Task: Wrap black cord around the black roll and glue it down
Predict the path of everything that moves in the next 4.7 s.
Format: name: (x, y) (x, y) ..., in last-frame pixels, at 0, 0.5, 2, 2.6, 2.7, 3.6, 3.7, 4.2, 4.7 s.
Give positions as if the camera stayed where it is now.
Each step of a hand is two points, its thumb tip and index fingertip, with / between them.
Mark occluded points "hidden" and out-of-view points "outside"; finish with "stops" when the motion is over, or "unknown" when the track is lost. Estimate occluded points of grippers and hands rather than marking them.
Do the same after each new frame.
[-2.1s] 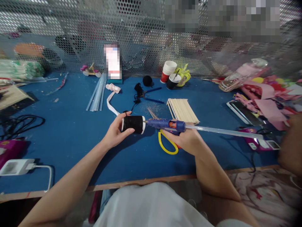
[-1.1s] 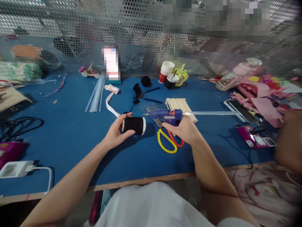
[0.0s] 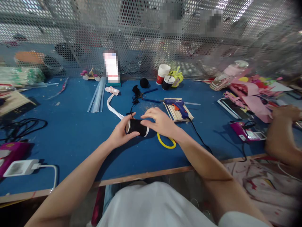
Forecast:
black cord: (132, 110) (151, 117) (144, 115) (144, 115) (144, 115) (148, 117) (147, 115) (143, 124) (141, 120)
left hand: (138, 134)/(135, 114) (137, 129)/(137, 116) (139, 137)/(138, 120) (140, 137)/(138, 119) (140, 137)/(138, 119) (137, 130)/(133, 114) (138, 131)/(133, 114) (137, 128)/(135, 117) (141, 139)/(139, 119)
right hand: (142, 121)/(142, 119) (151, 107)/(150, 111) (145, 113)/(148, 119) (144, 114)/(146, 119) (144, 114)/(146, 119) (151, 109)/(149, 118) (149, 113)/(147, 121) (146, 127)/(145, 130) (151, 117)/(142, 118)

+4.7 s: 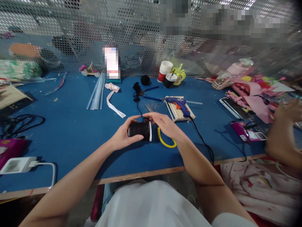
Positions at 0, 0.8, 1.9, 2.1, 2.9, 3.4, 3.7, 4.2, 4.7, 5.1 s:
black cord-wrapped cup with white rim: (140, 131) (147, 148) (147, 149) (148, 153) (136, 124) (136, 124) (133, 122) stops
blue hot glue gun: (179, 103) (179, 103) (179, 103) (179, 103) (178, 102) (180, 97) (167, 111) (161, 120) (160, 122) (161, 123)
black cord: (143, 118) (142, 120) (144, 115) (144, 108) (146, 106) stops
left hand: (142, 138)/(140, 117) (148, 157)/(155, 138) (148, 160)/(154, 139) (149, 163)/(155, 143) (140, 130)/(136, 116) (139, 130)/(136, 117) (136, 125)/(133, 115) (134, 124)/(131, 117) stops
right hand: (153, 115)/(143, 117) (144, 108)/(136, 111) (140, 93)/(138, 102) (141, 72)/(138, 82) (180, 107)/(182, 110) (180, 107)/(183, 101) (163, 118)/(162, 119) (159, 126)/(164, 130) (160, 128)/(167, 132) (160, 129)/(162, 131)

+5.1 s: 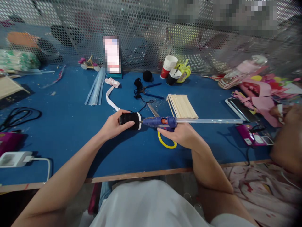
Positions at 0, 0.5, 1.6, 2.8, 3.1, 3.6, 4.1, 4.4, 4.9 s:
left hand: (133, 123)/(130, 115) (134, 124)/(131, 113) (134, 127)/(133, 112) (135, 130)/(137, 115) (135, 130)/(137, 116) (135, 130)/(137, 116) (135, 128)/(136, 114) (135, 128)/(135, 113) (134, 126)/(132, 111)
right hand: (159, 129)/(162, 131) (163, 129)/(159, 129) (162, 129)/(160, 128) (162, 124)/(164, 125) (162, 125)/(164, 125) (162, 125)/(164, 125) (164, 127)/(162, 126) (165, 128)/(161, 127) (163, 130)/(160, 129)

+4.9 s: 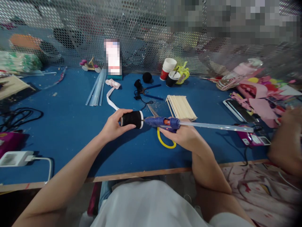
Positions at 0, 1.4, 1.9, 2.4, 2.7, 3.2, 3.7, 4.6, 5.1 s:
black cord-wrapped cup with white rim: (132, 119) (133, 119) (134, 121) (135, 122) (134, 121) (132, 119) (131, 118) (132, 118) (137, 123)
blue hot glue gun: (164, 123) (165, 121) (165, 119) (165, 117) (165, 118) (164, 121) (163, 122) (181, 99) (186, 102)
left hand: (135, 126)/(133, 112) (135, 126)/(133, 112) (136, 129)/(136, 113) (137, 131)/(138, 115) (137, 130)/(137, 114) (134, 124)/(131, 111) (133, 122)/(130, 112) (134, 123)/(131, 110) (138, 131)/(137, 113)
right hand: (162, 130)/(160, 129) (163, 127)/(161, 126) (162, 125)/(164, 125) (161, 123)/(165, 126) (161, 123)/(165, 126) (162, 126)/(163, 127) (161, 127)/(162, 128) (180, 101)/(185, 104) (167, 108)/(167, 108)

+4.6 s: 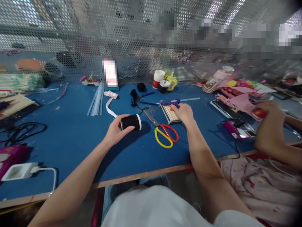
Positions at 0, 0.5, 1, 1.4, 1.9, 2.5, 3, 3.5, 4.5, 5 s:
black cord-wrapped cup with white rim: (130, 123) (135, 127) (138, 130) stops
black cord: (142, 110) (142, 110) (141, 117) (147, 120) (145, 118) (144, 116) stops
left hand: (133, 127)/(129, 116) (137, 133)/(135, 118) (140, 138)/(137, 119) (139, 136)/(137, 122) (140, 138)/(138, 124) (139, 138)/(138, 123) (138, 138)/(136, 121) (137, 135)/(136, 118) (139, 136)/(137, 123) (139, 136)/(137, 122)
right hand: (172, 105)/(176, 107) (160, 111)/(160, 111) (143, 125)/(144, 126) (148, 117)/(145, 115) (146, 119)/(143, 116) (150, 117)/(142, 119) (148, 122)/(140, 118) (148, 121)/(139, 118) (149, 120)/(139, 117) (148, 124)/(139, 119)

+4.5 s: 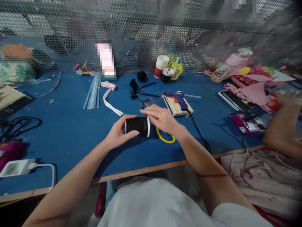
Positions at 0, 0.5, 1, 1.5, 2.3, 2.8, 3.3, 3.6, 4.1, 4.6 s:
black cord-wrapped cup with white rim: (137, 127) (137, 126) (137, 126) (137, 126) (140, 130) (144, 139) (136, 121) (137, 116) (133, 119) (130, 120)
blue hot glue gun: (177, 96) (177, 96) (177, 96) (177, 96) (177, 96) (177, 96) (177, 96) (175, 95) (179, 91) (164, 108)
left hand: (138, 133)/(136, 118) (139, 133)/(136, 117) (138, 133)/(136, 118) (139, 133)/(142, 120) (141, 138)/(142, 117) (145, 147)/(148, 128) (139, 128)/(136, 112) (139, 120)/(137, 107) (135, 125)/(133, 111) (132, 122)/(131, 111)

